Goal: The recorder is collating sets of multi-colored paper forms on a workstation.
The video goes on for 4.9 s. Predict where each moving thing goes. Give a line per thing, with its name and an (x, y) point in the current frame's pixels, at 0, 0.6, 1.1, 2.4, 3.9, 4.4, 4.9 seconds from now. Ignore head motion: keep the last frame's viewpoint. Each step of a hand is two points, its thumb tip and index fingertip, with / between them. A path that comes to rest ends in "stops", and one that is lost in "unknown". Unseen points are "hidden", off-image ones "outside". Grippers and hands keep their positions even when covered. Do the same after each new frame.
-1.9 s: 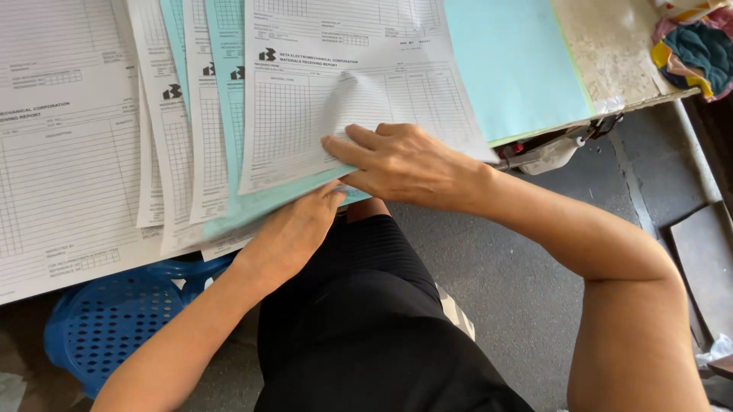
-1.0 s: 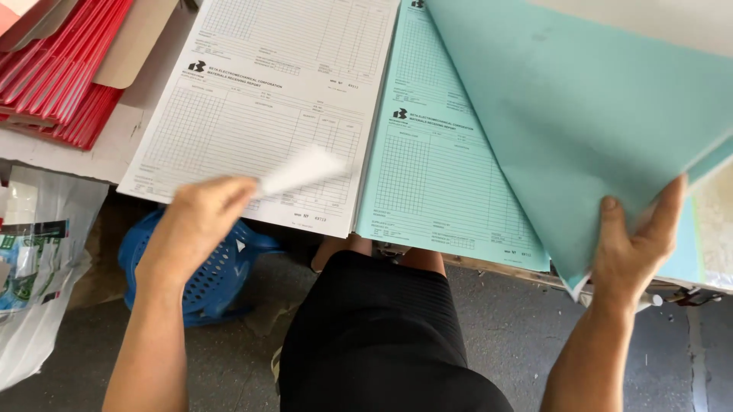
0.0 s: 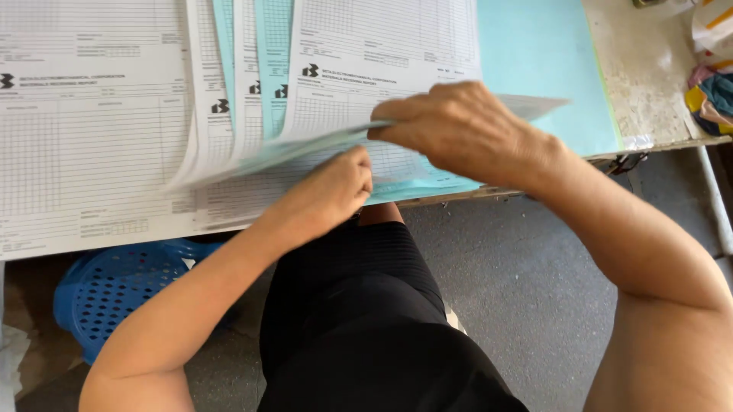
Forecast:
bundle of white and teal forms: (355, 92) (370, 82) (419, 60) (347, 101) (344, 78) (320, 6) (309, 75)
white printed form: (92, 126) (92, 126) (97, 107) (226, 234) hidden hidden hidden
white printed form: hidden hidden hidden (80, 131) (275, 220) hidden hidden
left hand: (372, 193)/(364, 194) (304, 207)/(309, 189) (160, 213)/(166, 198) (349, 206)/(353, 196) (370, 223)/(380, 201) (210, 34)/(199, 12) outside
right hand: (400, 130)/(378, 132) (399, 189)/(387, 177) (453, 141)/(457, 123) (379, 201)/(382, 167) (392, 180)/(396, 150) unknown

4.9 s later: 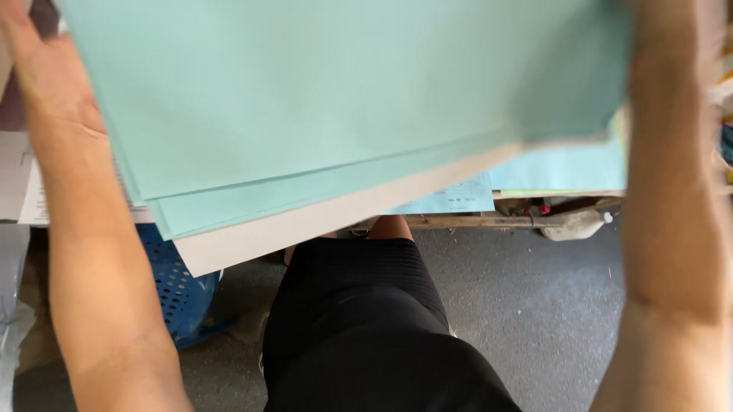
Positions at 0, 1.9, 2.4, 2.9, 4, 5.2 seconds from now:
bundle of white and teal forms: (344, 103) hidden (317, 73) (370, 96) (508, 81) (508, 81)
white printed form: (185, 187) (185, 187) (185, 187) (185, 187) (167, 114) hidden

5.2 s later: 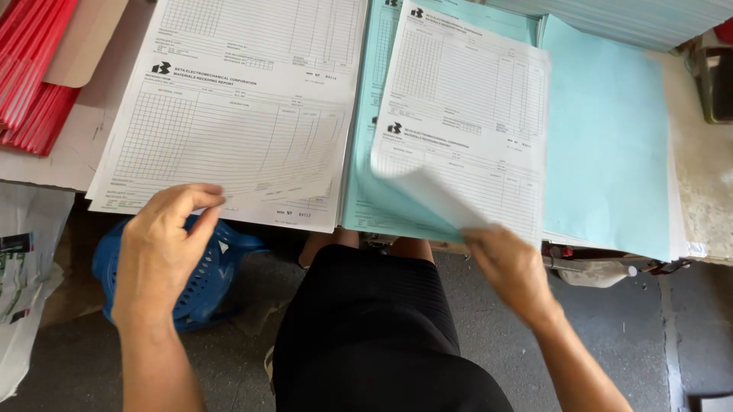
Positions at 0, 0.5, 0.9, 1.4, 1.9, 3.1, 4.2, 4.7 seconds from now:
bundle of white and teal forms: (464, 120) (384, 118) (314, 44) (480, 139) (495, 118) (502, 122) (428, 138) (518, 105)
white printed form: hidden hidden (220, 117) (256, 100) (251, 112) hidden hidden hidden
white printed form: hidden hidden hidden hidden hidden (236, 100) (354, 69) hidden
left hand: (217, 207)/(211, 200) (276, 240)/(287, 232) (243, 218)/(222, 189) (240, 209)/(244, 199) (288, 220)/(306, 180) (224, 227)/(232, 212) (383, 231)/(384, 226) (259, 229)/(262, 173)
right hand: (471, 244)/(470, 234) (308, 242)/(303, 218) (427, 114)/(392, 83) (461, 262)/(473, 253) (510, 190)/(552, 144) (468, 248)/(483, 224) (425, 234)/(422, 211) (522, 199)/(552, 161)

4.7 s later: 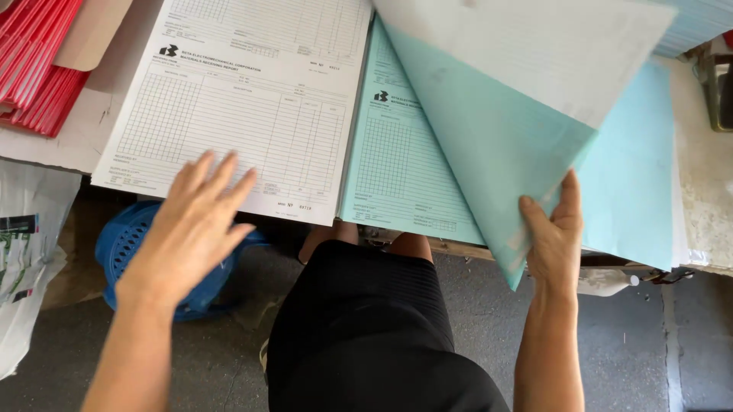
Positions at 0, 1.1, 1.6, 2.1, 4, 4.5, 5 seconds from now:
bundle of white and teal forms: (521, 103) (447, 128) (533, 107) (502, 125) (489, 75) (443, 86) (501, 102)
white printed form: (240, 86) (336, 225) hidden hidden hidden hidden hidden
left hand: (261, 222)/(266, 166) (403, 237)/(418, 220) (296, 212)/(302, 158) (221, 165)/(209, 137) unknown
right hand: (523, 197)/(554, 160) (467, 228)/(455, 214) (538, 195)/(543, 179) (553, 191)/(608, 153) (702, 92)/outside (665, 95)/(729, 50) (662, 86)/(689, 63)

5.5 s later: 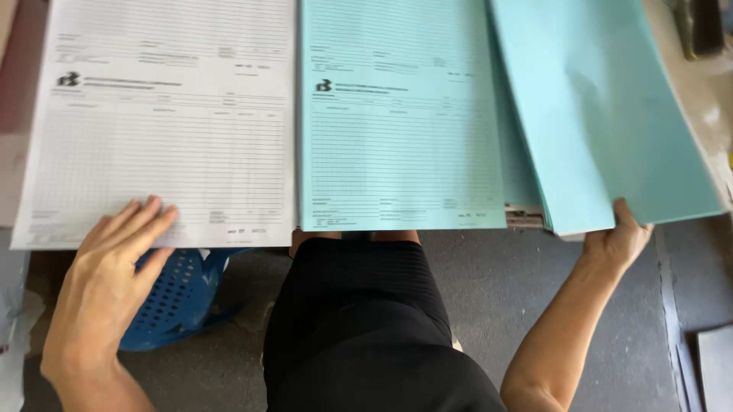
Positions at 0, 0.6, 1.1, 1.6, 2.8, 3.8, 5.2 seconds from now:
bundle of white and teal forms: hidden hidden hidden (494, 80) (408, 133) (373, 93) (404, 95)
white printed form: (166, 114) (161, 108) (226, 107) hidden hidden hidden hidden
left hand: (171, 253)/(169, 209) (177, 220)/(181, 215) (207, 241)/(191, 224) (185, 251)/(183, 221) (83, 197)/(71, 191) (375, 217)/(375, 205) (376, 231)/(383, 218)
right hand: (613, 200)/(639, 178) (587, 156)/(630, 142) (318, 201)/(280, 200) (495, 112)/(468, 116) (440, 239)/(440, 228) (397, 230)/(395, 200) (417, 218)/(405, 195)

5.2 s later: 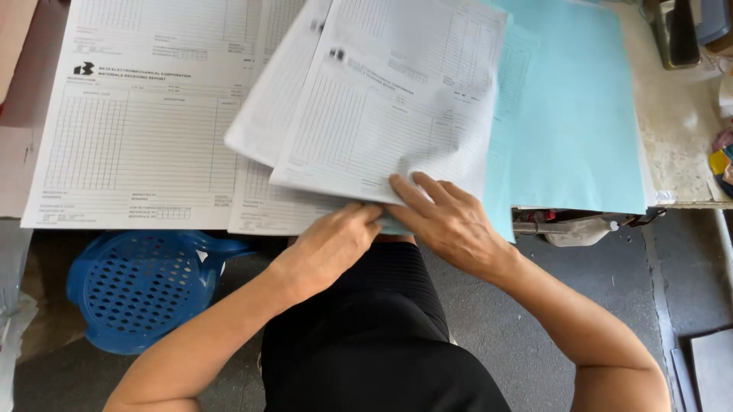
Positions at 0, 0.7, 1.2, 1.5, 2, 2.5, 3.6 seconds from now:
bundle of white and teal forms: (389, 97) (414, 80) (502, 52) (349, 118) (443, 73) (436, 76) (398, 81)
white printed form: (143, 109) (147, 123) (273, 116) hidden hidden hidden hidden
white printed form: hidden hidden (107, 130) (107, 130) (107, 130) (158, 108) hidden
left hand: (364, 231)/(372, 218) (160, 228)/(163, 202) (344, 199)/(361, 181) (373, 229)/(378, 211) (297, 167)/(302, 132) (131, 197)/(124, 178) (310, 160)/(325, 134)
right hand: (404, 216)/(392, 194) (450, 151)/(487, 100) (573, 69)/(546, 66) (405, 194)/(392, 184) (480, 124)/(481, 90) (500, 134)/(525, 80) (449, 158)/(446, 125)

